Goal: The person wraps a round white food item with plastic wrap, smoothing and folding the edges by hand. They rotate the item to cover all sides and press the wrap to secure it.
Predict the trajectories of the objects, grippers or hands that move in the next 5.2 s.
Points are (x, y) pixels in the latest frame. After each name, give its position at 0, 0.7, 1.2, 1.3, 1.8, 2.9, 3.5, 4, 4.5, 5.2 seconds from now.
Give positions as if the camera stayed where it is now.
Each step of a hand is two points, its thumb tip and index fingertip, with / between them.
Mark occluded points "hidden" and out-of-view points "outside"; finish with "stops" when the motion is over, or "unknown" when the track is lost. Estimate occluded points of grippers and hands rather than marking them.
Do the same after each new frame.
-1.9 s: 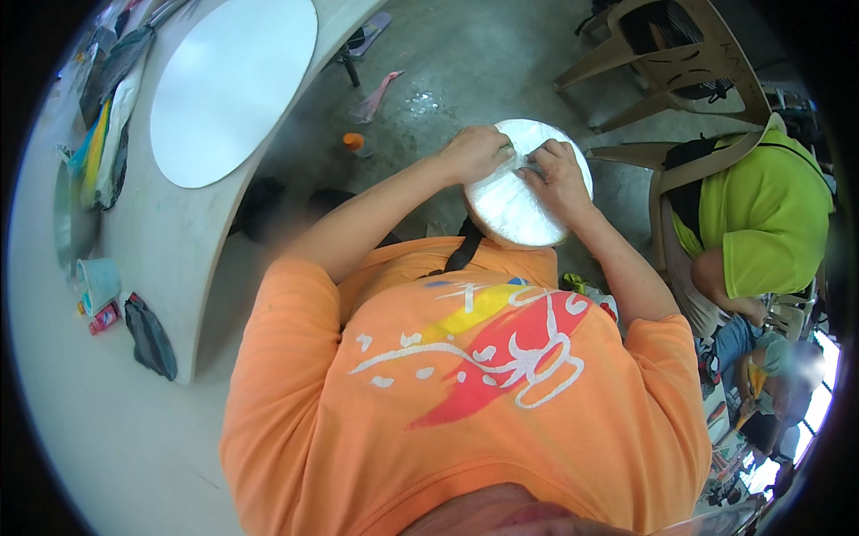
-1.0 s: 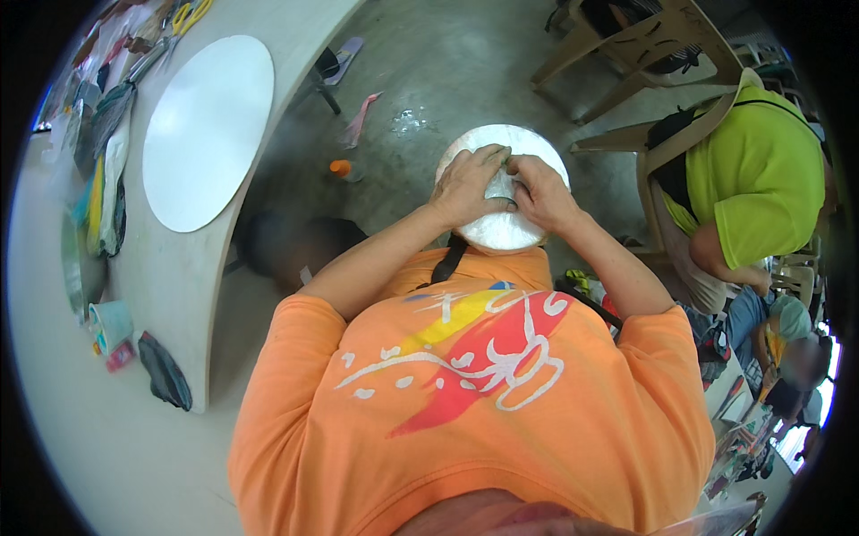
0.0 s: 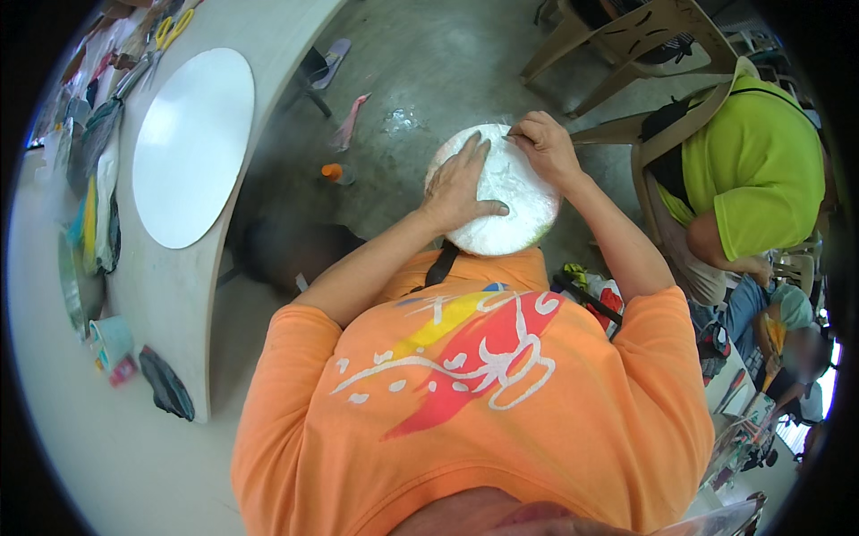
left hand: (503, 212)/(489, 145) (509, 207)/(486, 136) (498, 212)/(488, 159) (500, 211)/(491, 160) (507, 220)/(493, 171) (521, 215)/(510, 170) (497, 157)/(488, 147) (494, 151)/(486, 146) (502, 163)/(500, 150) (515, 182)/(509, 146)
right hand: (516, 136)/(515, 127) (505, 151)/(499, 145) (551, 136)/(551, 119) (536, 148)/(543, 132) (529, 153)/(532, 145) (509, 139)/(510, 131) (516, 146)/(512, 135) (513, 153)/(508, 146) (519, 167)/(513, 153) (553, 171)/(558, 162)

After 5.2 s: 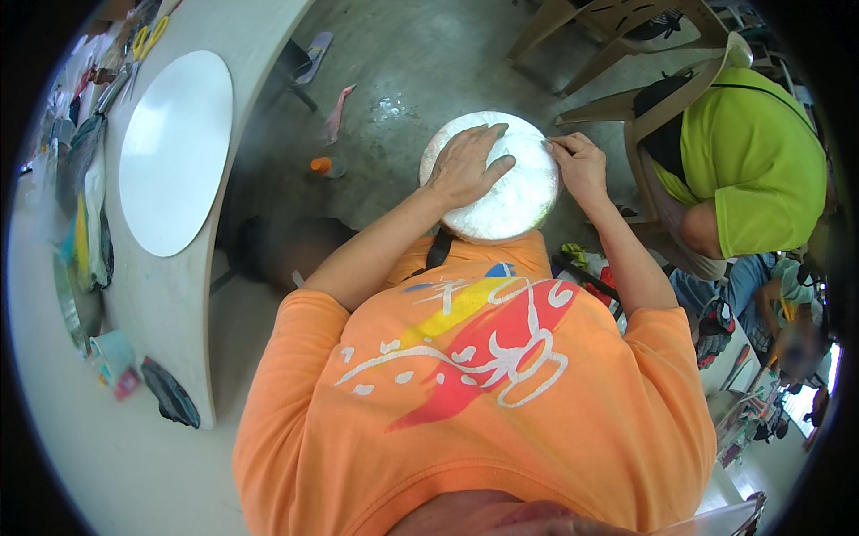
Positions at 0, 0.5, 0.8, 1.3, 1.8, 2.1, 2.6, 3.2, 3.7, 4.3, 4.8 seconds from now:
left hand: (508, 164)/(499, 127) (520, 196)/(519, 136) (523, 196)/(519, 146) (486, 143)/(484, 119) (491, 163)/(490, 120) (491, 163)/(488, 102) (488, 162)/(495, 132) (471, 126)/(472, 119) (483, 148)/(493, 137) (485, 148)/(502, 138) (481, 146)/(501, 136)
right hand: (546, 150)/(551, 141) (537, 158)/(536, 154) (541, 162)/(538, 147) (523, 135)/(522, 124) (534, 130)/(535, 123) (528, 124)/(529, 118) (522, 142)/(519, 134) (515, 146)/(515, 139) (516, 145)/(508, 134) (523, 157)/(512, 144) (507, 182)/(501, 167)

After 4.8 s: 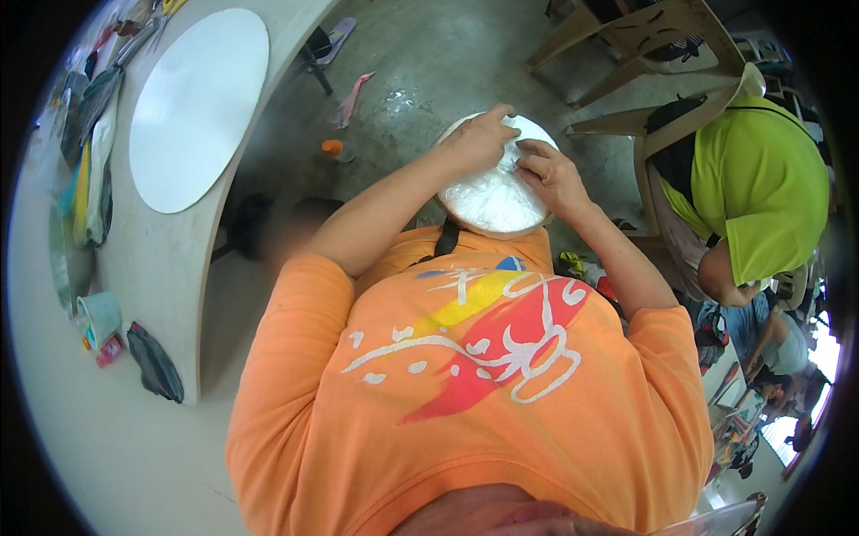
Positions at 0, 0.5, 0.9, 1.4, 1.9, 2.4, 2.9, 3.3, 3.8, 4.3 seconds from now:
left hand: (498, 142)/(518, 134) (504, 146)/(524, 142) (518, 168)/(517, 143) (518, 155)/(511, 146) (514, 150)/(515, 143) (511, 148)/(524, 134) (522, 158)/(523, 140) (521, 150)/(517, 137) (521, 143)/(514, 134) (533, 163)/(524, 125)
right hand: (520, 179)/(517, 164) (540, 145)/(537, 140) (521, 138)/(520, 134) (501, 122)/(499, 116) (547, 150)/(540, 138) (550, 139)/(548, 130) (545, 139)/(546, 133) (541, 142)/(539, 136) (562, 169)/(546, 157) (549, 166)/(546, 156)

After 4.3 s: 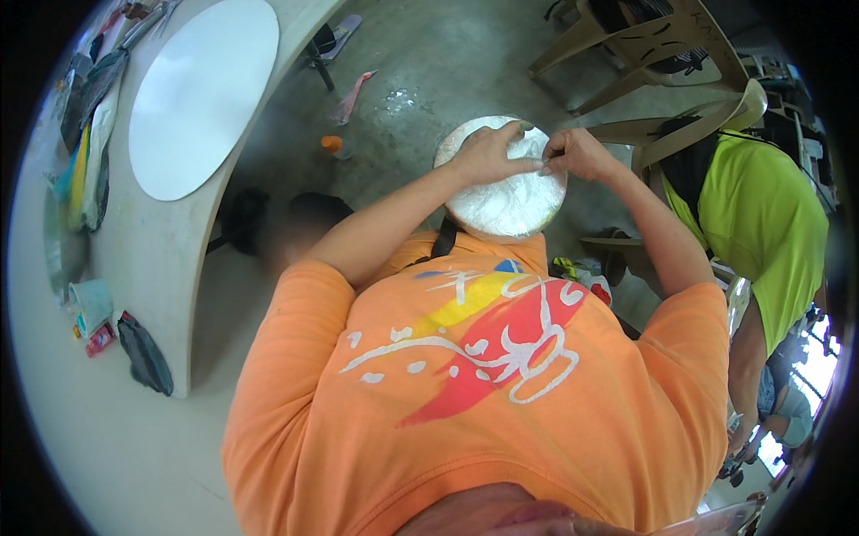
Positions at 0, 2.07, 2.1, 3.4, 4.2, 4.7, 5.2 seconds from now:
left hand: (534, 168)/(526, 130) (535, 160)/(523, 149) (536, 163)/(523, 150) (526, 129)/(503, 133) (519, 143)/(524, 129) (520, 112)/(518, 124) (505, 88)/(500, 89)
right hand: (549, 172)/(547, 162) (545, 156)/(545, 152) (545, 156)/(545, 151) (536, 153)/(541, 145) (536, 156)/(540, 149) (538, 149)/(540, 128) (513, 139)/(514, 131)

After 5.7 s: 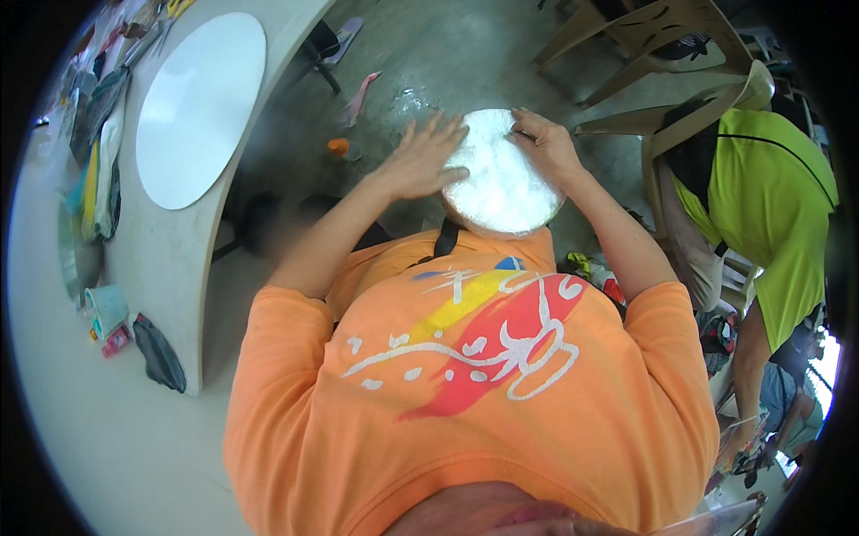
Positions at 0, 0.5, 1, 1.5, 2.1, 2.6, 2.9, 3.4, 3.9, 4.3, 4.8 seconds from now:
left hand: (468, 167)/(464, 123) (509, 178)/(497, 129) (512, 195)/(508, 163) (512, 173)/(505, 160) (532, 201)/(519, 181) (532, 195)/(523, 171) (511, 170)/(501, 150) (448, 181)/(449, 148) (498, 197)/(492, 148) (510, 202)/(507, 156) (490, 151)/(472, 111)
right hand: (515, 138)/(515, 127) (513, 137)/(515, 127) (509, 134)/(515, 127) (510, 135)/(516, 127) (505, 137)/(513, 127) (507, 137)/(512, 126) (512, 136)/(514, 126) (511, 137)/(519, 128) (513, 131)/(518, 125) (521, 117)/(522, 101) (515, 137)/(516, 111)

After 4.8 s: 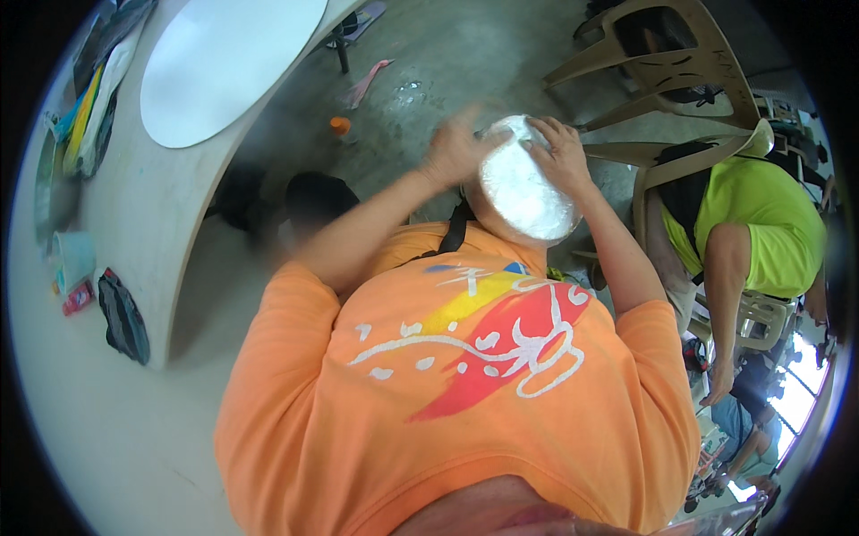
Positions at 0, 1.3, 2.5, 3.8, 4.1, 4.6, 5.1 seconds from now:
round white food item in plastic wrap: (523, 181) (519, 219) (500, 175) (484, 174) (484, 172) (495, 183) (497, 185)
left hand: (509, 153)/(498, 111) (469, 250)/(503, 174) (479, 124)/(480, 130) (468, 141)/(477, 113) (466, 138)/(475, 113) (507, 134)/(497, 127) (527, 127)/(509, 119)
right hand: (528, 144)/(532, 120) (483, 150)/(466, 159) (536, 158)/(529, 120) (526, 94)/(510, 108) (545, 161)/(552, 134) (519, 116)/(512, 138) (527, 166)/(528, 116)

